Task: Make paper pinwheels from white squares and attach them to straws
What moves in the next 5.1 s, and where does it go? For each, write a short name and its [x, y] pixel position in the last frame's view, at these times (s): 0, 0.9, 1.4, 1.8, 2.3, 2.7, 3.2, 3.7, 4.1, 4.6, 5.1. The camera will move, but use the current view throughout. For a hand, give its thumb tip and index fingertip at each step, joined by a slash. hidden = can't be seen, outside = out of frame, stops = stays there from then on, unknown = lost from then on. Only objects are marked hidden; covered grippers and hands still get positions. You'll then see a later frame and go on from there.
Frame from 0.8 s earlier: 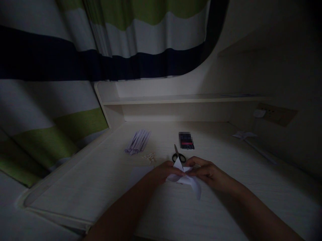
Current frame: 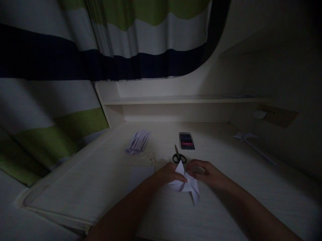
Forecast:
white folded paper pinwheel head: [186, 181] [187, 166] [185, 161] [184, 161] [185, 162] [185, 162] [187, 166] [191, 181] [190, 180] [188, 179] [185, 174]
left hand: [187, 183]/[187, 178] [182, 160]/[184, 160] [188, 166]/[188, 164] [186, 165]/[185, 165] [185, 167]/[184, 167] [185, 167]/[185, 166] [186, 169]/[185, 169] [189, 184]/[188, 182] [188, 180]/[186, 178] [186, 177]/[185, 175] [184, 174]/[184, 173]
right hand: [190, 173]/[186, 171] [190, 167]/[191, 169] [189, 163]/[188, 164] [187, 164]/[188, 166] [188, 164]/[188, 165] [187, 165]/[187, 167] [190, 160]/[191, 163] [189, 168]/[186, 162] [192, 172]/[185, 172] [193, 175]/[183, 175] [192, 174]/[183, 175]

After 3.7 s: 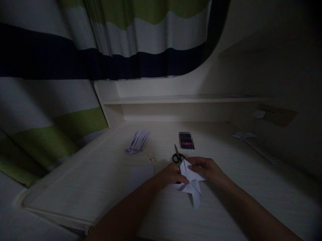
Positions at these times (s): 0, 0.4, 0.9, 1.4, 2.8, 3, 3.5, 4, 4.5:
white folded paper pinwheel head: [191, 181] [190, 180] [188, 179] [185, 174] [184, 162] [187, 164] [186, 176] [186, 177] [173, 155]
left hand: [189, 184]/[188, 181] [188, 180]/[186, 178] [186, 177]/[185, 175] [184, 174]/[184, 173] [186, 165]/[186, 162] [180, 157]/[176, 151] [185, 179]/[184, 159] [186, 179]/[184, 160] [172, 157]/[170, 150]
right hand: [189, 167]/[186, 162] [192, 172]/[185, 171] [193, 174]/[183, 175] [192, 173]/[183, 174] [187, 165]/[186, 165] [189, 165]/[188, 166] [188, 177]/[188, 177] [188, 178]/[189, 178] [186, 161]/[180, 156]

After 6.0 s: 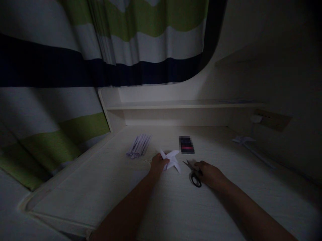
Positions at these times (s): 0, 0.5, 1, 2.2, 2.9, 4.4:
white folded paper pinwheel head: [171, 159] [173, 159] [176, 160] [180, 162] [180, 163] [179, 165]
black-handled scissors: [194, 173] [201, 161] [208, 167] [199, 174] [198, 177] [198, 182]
left hand: [169, 161]/[169, 158] [172, 161]/[171, 157] [176, 162]/[173, 158] [179, 165]/[178, 160] [179, 167]/[178, 156] [177, 168]/[177, 157]
right hand: [198, 173]/[194, 167] [196, 160]/[193, 157] [196, 160]/[192, 161] [189, 172]/[187, 175] [188, 171]/[190, 178] [188, 176]/[181, 173]

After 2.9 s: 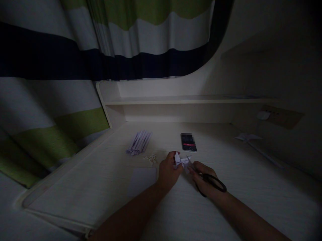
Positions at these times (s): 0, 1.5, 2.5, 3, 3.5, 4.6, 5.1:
black-handled scissors: [202, 177] [202, 182] [202, 185] [199, 176] [202, 185] [201, 183] [199, 178]
right hand: [190, 170]/[193, 177] [191, 175]/[184, 172] [191, 176]/[184, 172] [190, 168]/[188, 180] [192, 177]/[184, 172] [190, 175]/[183, 171] [189, 168]/[186, 178]

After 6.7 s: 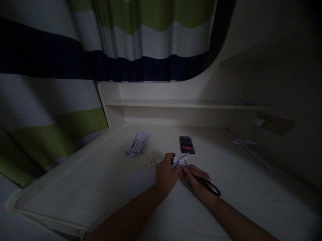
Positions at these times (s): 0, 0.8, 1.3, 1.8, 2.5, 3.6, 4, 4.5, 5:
white folded paper pinwheel head: [180, 161] [180, 162] [179, 160] [178, 162] [179, 163] [180, 164] [180, 163] [178, 164] [168, 154]
black-handled scissors: [199, 179] [200, 184] [198, 179] [199, 183] [202, 183] [199, 176] [199, 175] [200, 183] [199, 170]
left hand: [177, 165]/[175, 156] [178, 166]/[176, 158] [177, 164]/[175, 156] [178, 164]/[178, 163] [179, 164]/[180, 164] [178, 165]/[180, 164] [178, 164]/[180, 163] [178, 164]/[179, 163] [166, 153]/[166, 155]
right hand: [187, 170]/[182, 177] [187, 176]/[181, 171] [187, 170]/[183, 179] [188, 176]/[182, 167] [189, 175]/[182, 170] [185, 169]/[183, 176] [187, 166]/[184, 176] [188, 174]/[182, 170] [191, 167]/[188, 166]

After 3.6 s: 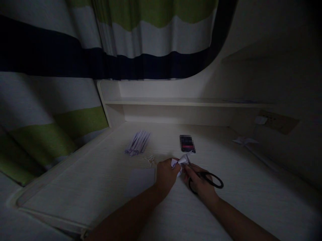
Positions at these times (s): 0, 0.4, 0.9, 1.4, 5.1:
white folded paper pinwheel head: [180, 163] [180, 162] [178, 163] [168, 153] hidden
black-handled scissors: [199, 176] [199, 175] [200, 183] [198, 169] [182, 176]
left hand: [178, 164]/[180, 163] [178, 163]/[180, 162] [178, 163]/[179, 162] [166, 152]/[166, 154] unknown
right hand: [185, 168]/[183, 175] [187, 165]/[184, 175] [188, 173]/[182, 170] [191, 166]/[188, 165] [164, 155]/[166, 157]

